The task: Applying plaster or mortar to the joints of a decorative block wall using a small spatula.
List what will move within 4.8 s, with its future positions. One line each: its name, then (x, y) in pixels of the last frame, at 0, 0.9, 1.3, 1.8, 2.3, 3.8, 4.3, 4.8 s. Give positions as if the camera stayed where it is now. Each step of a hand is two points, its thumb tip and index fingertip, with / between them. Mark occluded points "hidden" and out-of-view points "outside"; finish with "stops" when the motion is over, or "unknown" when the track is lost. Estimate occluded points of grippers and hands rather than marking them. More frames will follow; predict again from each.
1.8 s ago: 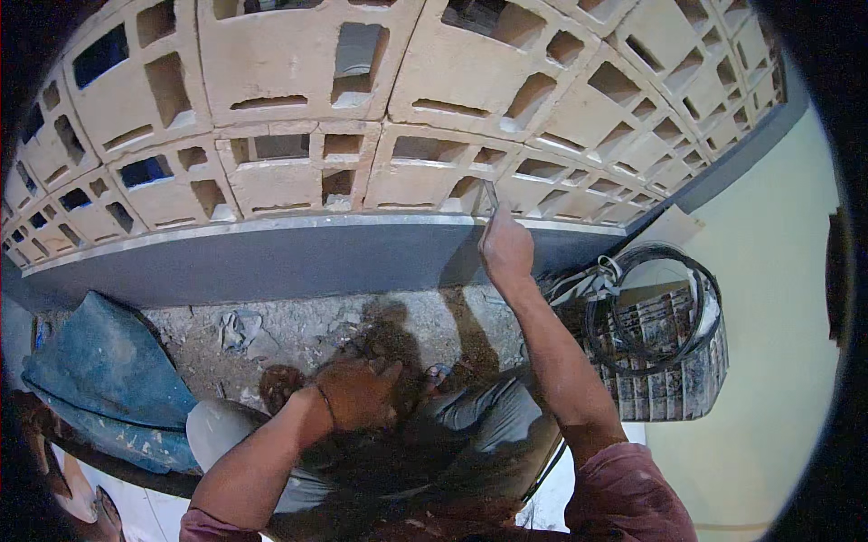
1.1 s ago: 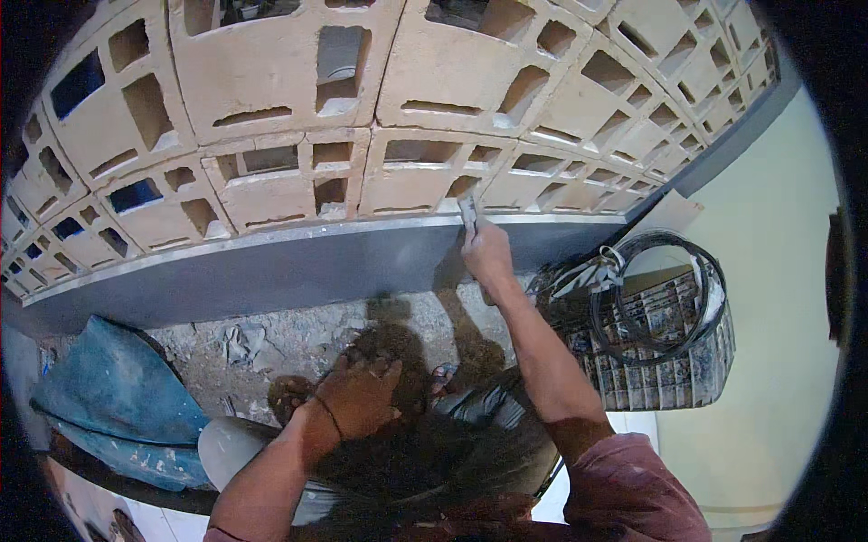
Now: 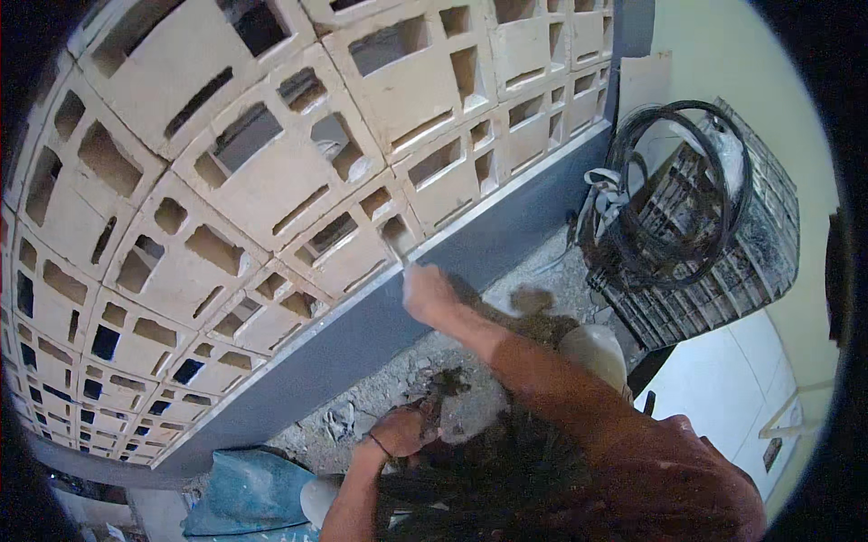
small metal spatula with a pale green handle: (403, 263) (401, 243) (405, 245) (435, 258) (434, 201) (416, 215) (398, 124) (400, 135)
left hand: (441, 434)/(430, 405) (450, 424)/(441, 406) (431, 423)/(424, 410) (439, 420)/(429, 405) (453, 412)/(450, 391) (430, 420)/(427, 400) (434, 409)/(428, 391) (430, 416)/(426, 404)
right hand: (408, 275)/(410, 274) (415, 253)/(415, 259) (417, 248)/(419, 247) (437, 258)/(446, 266) (441, 207)/(445, 201) (418, 220)/(416, 214) (400, 127)/(402, 116) (401, 151)/(412, 150)

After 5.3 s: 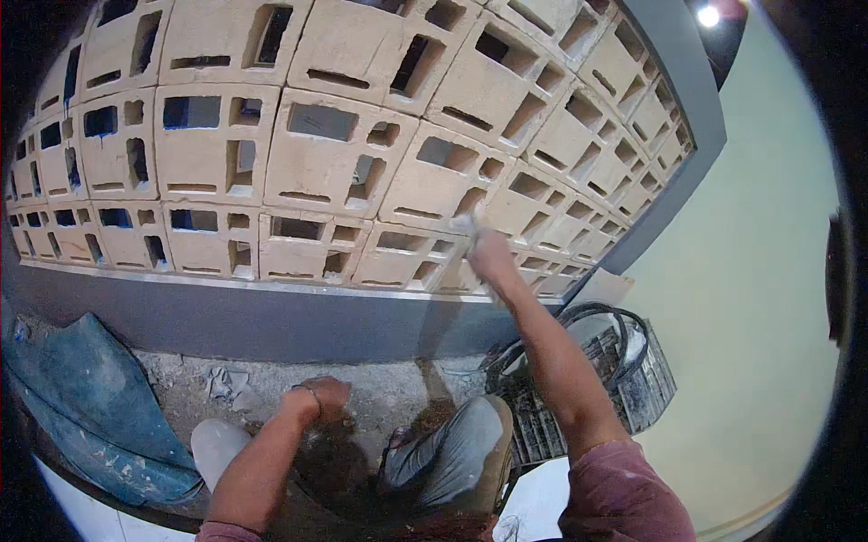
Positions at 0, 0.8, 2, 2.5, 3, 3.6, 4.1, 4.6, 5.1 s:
small metal spatula with a pale green handle: (472, 232) (473, 245) (435, 254) (465, 226) (489, 232) (480, 219) (465, 218) (523, 219) (512, 212)
left hand: (341, 417)/(341, 399) (376, 415)/(366, 401) (346, 423)/(333, 409) (344, 422)/(350, 403) (343, 421)/(344, 405) (336, 416)/(339, 398) (339, 412)/(343, 401) (350, 415)/(337, 406) (355, 415)/(354, 406)
right hand: (476, 242)/(478, 240) (467, 250)/(472, 255) (428, 265)/(426, 242) (459, 233)/(449, 234) (493, 232)/(488, 229) (482, 228)/(478, 226) (465, 219)/(468, 213) (521, 236)/(522, 234) (513, 226)/(515, 235)

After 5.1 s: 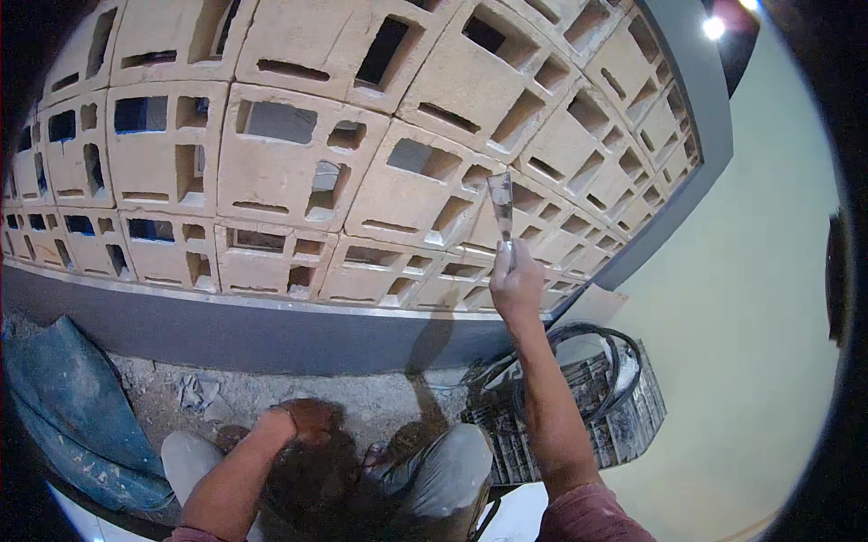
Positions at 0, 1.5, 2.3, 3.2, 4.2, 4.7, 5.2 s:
small metal spatula with a pale green handle: (505, 228) (442, 239) (450, 224) (466, 224) (545, 240) (555, 221) (560, 219)
left hand: (327, 435)/(326, 425) (289, 432)/(294, 407) (303, 430)/(306, 405) (298, 428)/(305, 397) (310, 441)/(313, 410) (312, 434)/(314, 412) (321, 433)/(322, 405)
right hand: (505, 245)/(507, 254) (438, 251)/(439, 250) (457, 243)/(453, 243) (457, 238)/(456, 243) (545, 258)/(551, 262) (563, 229)/(573, 237) (565, 223)/(571, 229)

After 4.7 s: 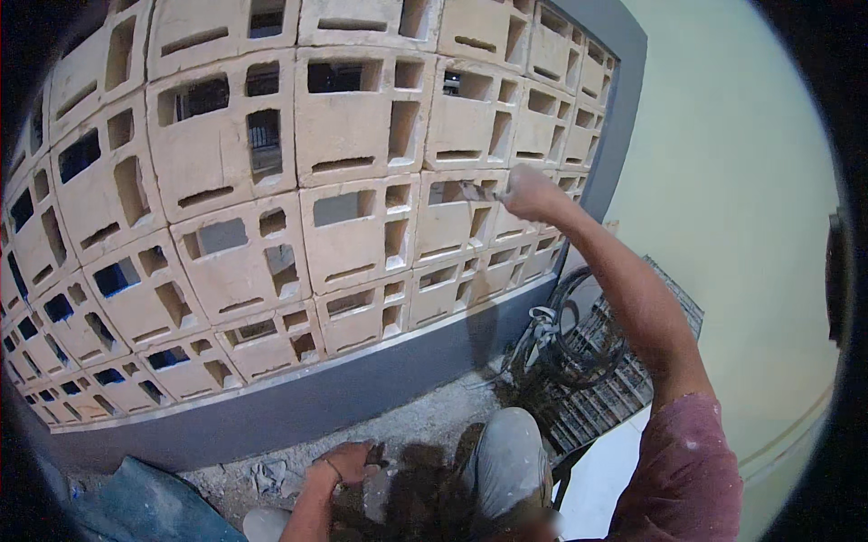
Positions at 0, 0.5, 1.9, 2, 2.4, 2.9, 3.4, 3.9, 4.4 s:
small metal spatula with a pale green handle: (494, 195) (495, 192) (518, 217) (510, 219) (509, 223) (522, 209) (525, 215) (509, 224) (542, 159)
right hand: (503, 199)/(519, 201) (500, 194)/(510, 196) (525, 228)/(527, 232) (522, 226)/(525, 232) (519, 227)/(523, 235) (531, 224)/(538, 224) (534, 228)/(539, 233) (515, 231)/(521, 238) (550, 167)/(554, 174)

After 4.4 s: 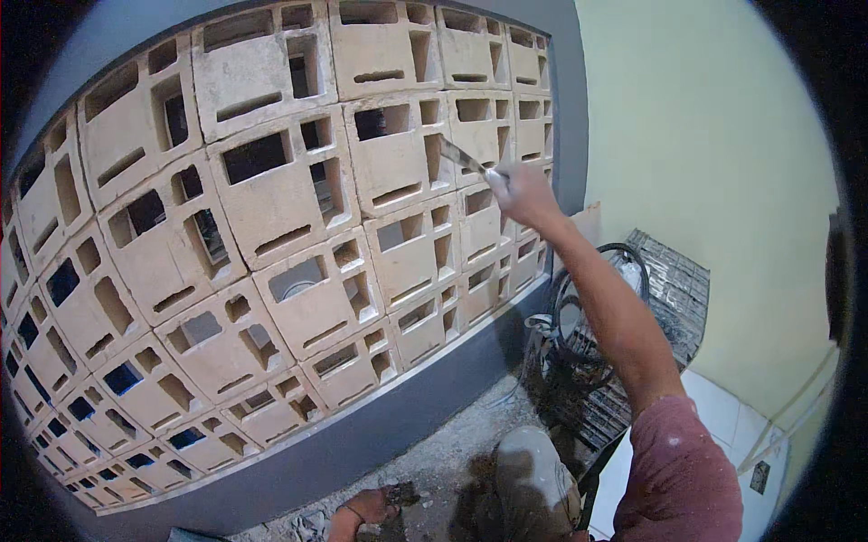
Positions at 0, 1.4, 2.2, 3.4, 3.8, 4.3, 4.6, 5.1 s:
small metal spatula with a pale green handle: (481, 169) (379, 438) (159, 248) (198, 221) (200, 212) (181, 214) (156, 204) (156, 228)
left hand: (397, 511)/(392, 492) (381, 455)/(407, 454) (168, 284)/(187, 295) (219, 237)/(204, 246) (204, 253)/(189, 248) (178, 258)/(174, 245) (139, 246)/(133, 245) (155, 245)/(144, 264)
right hand: (491, 175)/(499, 180) (403, 438)/(402, 438) (396, 497)/(394, 485) (401, 490)/(403, 479) (379, 503)/(374, 491) (395, 501)/(394, 491) (389, 505)/(393, 496) (403, 506)/(393, 495)

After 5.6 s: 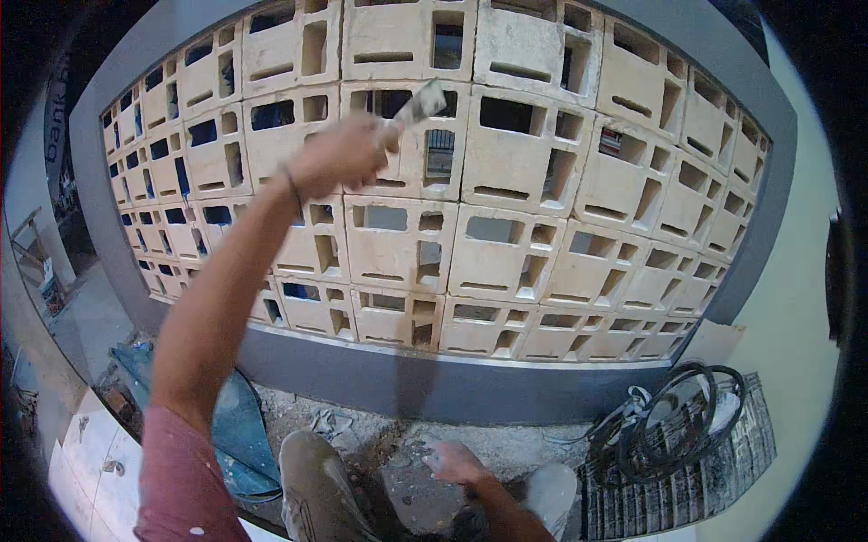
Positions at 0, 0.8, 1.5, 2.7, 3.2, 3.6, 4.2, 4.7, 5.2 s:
small metal spatula with a pale green handle: (407, 117) (431, 164) (447, 199) hidden (436, 145) (408, 242) (534, 331) (559, 198) (547, 194)
left hand: (400, 129)/(387, 157) (437, 225)/(432, 222) (461, 237)/(452, 243) (439, 151)/(438, 161) (428, 137)/(431, 144) (406, 241)/(419, 257) (522, 397)/(525, 373) (438, 433)/(444, 413) (432, 444)/(425, 434)
right hand: (425, 462)/(428, 446) (417, 468)/(425, 461) (414, 469)/(420, 459) (405, 470)/(410, 457) (419, 467)/(425, 455) (421, 462)/(424, 451) (552, 369)/(554, 336) (566, 206)/(559, 193) (570, 209)/(566, 196)

